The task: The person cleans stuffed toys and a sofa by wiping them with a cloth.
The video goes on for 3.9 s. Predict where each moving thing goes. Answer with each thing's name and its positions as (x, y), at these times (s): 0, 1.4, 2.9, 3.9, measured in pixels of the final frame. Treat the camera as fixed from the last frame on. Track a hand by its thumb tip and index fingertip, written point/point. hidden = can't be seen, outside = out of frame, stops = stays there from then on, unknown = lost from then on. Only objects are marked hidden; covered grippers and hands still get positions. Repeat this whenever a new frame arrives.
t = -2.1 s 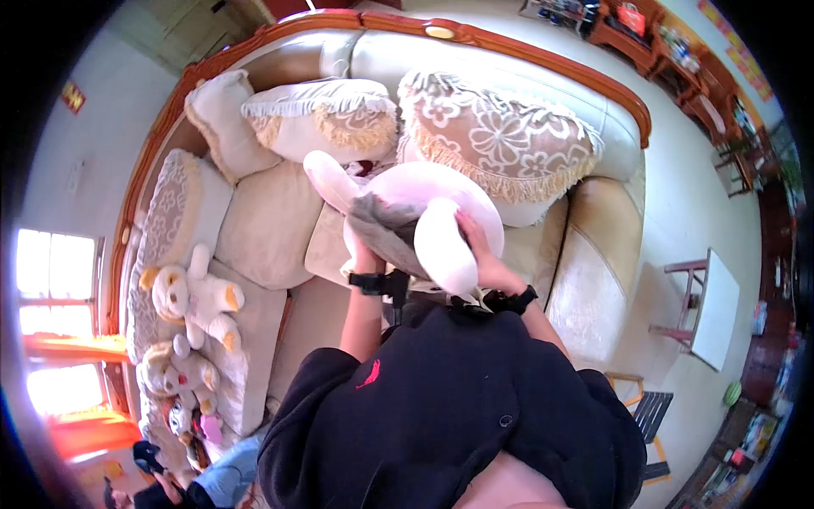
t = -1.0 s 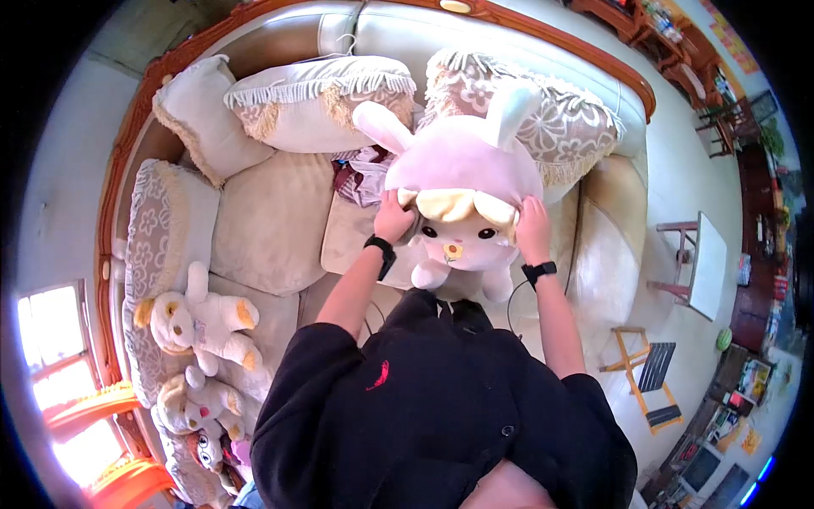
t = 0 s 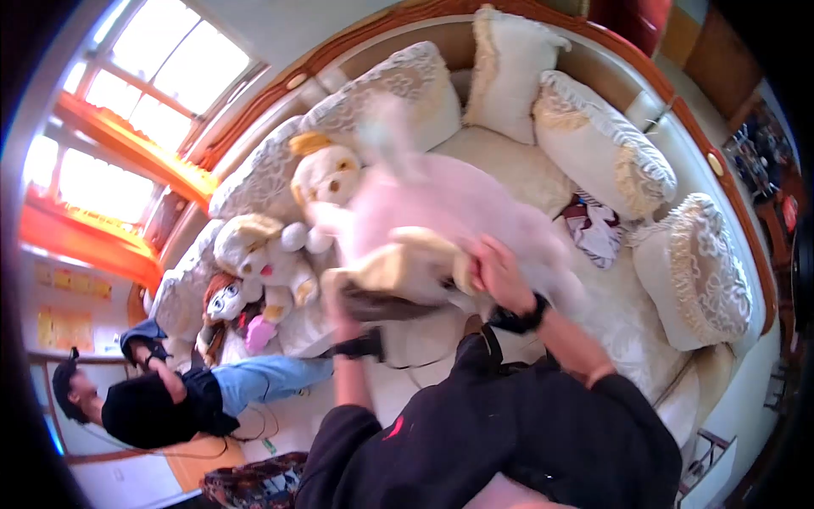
grey cleaning cloth: (382, 305) (646, 423) outside (756, 436)
left hand: (336, 280)/(342, 273) (658, 423)/(664, 429) outside (760, 435)/(763, 429)
right hand: (476, 242)/(460, 256) (625, 424)/(628, 420) outside (754, 436)/(754, 432)

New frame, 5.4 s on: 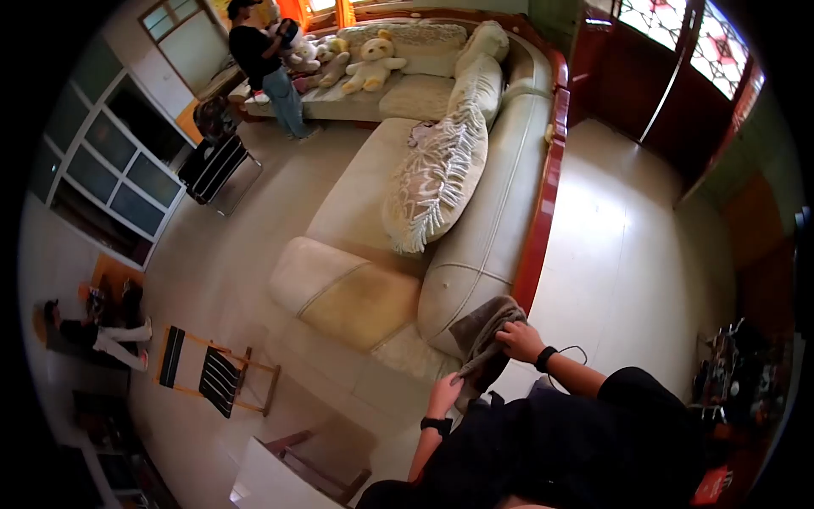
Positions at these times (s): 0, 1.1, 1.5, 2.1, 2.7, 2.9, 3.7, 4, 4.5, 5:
grey cleaning cloth: (486, 336) (524, 225) (527, 253) (528, 253) (512, 265) (505, 288) (501, 318) (503, 320) (495, 296) (507, 299)
left hand: (463, 378)/(458, 374) (526, 273)/(522, 255) (539, 298)/(539, 283) (558, 279)/(537, 266) (537, 289)/(519, 267) (534, 308)/(508, 300) (517, 348)/(486, 341) (513, 355)/(488, 348) (466, 365)/(454, 355) (522, 356)/(515, 353)
right hand: (505, 348)/(500, 338) (551, 209)/(545, 201) (567, 259)/(555, 251) (562, 253)/(544, 226) (541, 262)/(519, 251) (532, 295)/(508, 285) (537, 283)/(517, 283) (539, 285)/(531, 285) (530, 216)/(521, 215) (539, 272)/(525, 256)

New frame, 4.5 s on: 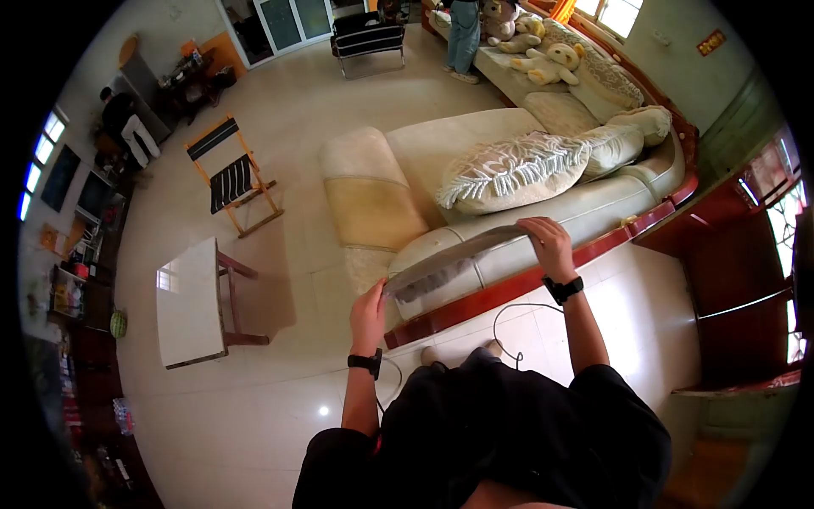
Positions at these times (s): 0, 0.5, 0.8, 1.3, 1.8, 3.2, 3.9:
grey cleaning cloth: (448, 262) (466, 290) (475, 281) (481, 282) (555, 254) (544, 261) (484, 293)
left hand: (383, 296)/(381, 278) (434, 342)/(432, 335) (464, 313)/(452, 294) (472, 305)/(457, 295) (553, 283)/(547, 256) (526, 289)/(536, 270) (466, 324)/(454, 296)
right hand: (531, 231)/(523, 222) (511, 298)/(512, 274) (468, 328)/(455, 297) (494, 303)/(477, 288) (576, 271)/(564, 259) (550, 280)/(548, 256) (494, 307)/(484, 285)

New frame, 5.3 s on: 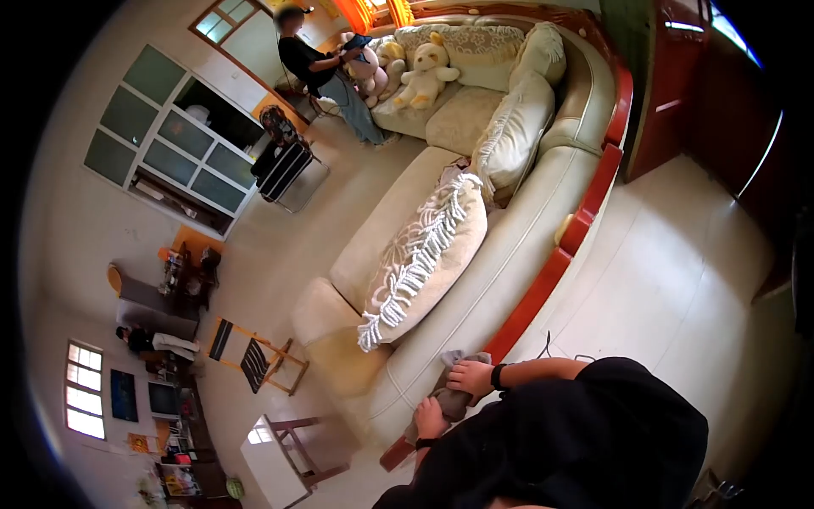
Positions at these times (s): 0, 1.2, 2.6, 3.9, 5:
grey cleaning cloth: (453, 392) (446, 385) (441, 399) outside outside
left hand: (443, 413)/(435, 402) (457, 404)/(448, 395) (442, 420)/(433, 403) outside outside
right hand: (472, 405)/(449, 384) (463, 388)/(449, 383) (462, 407)/(443, 386) outside (319, 506)/(319, 502)

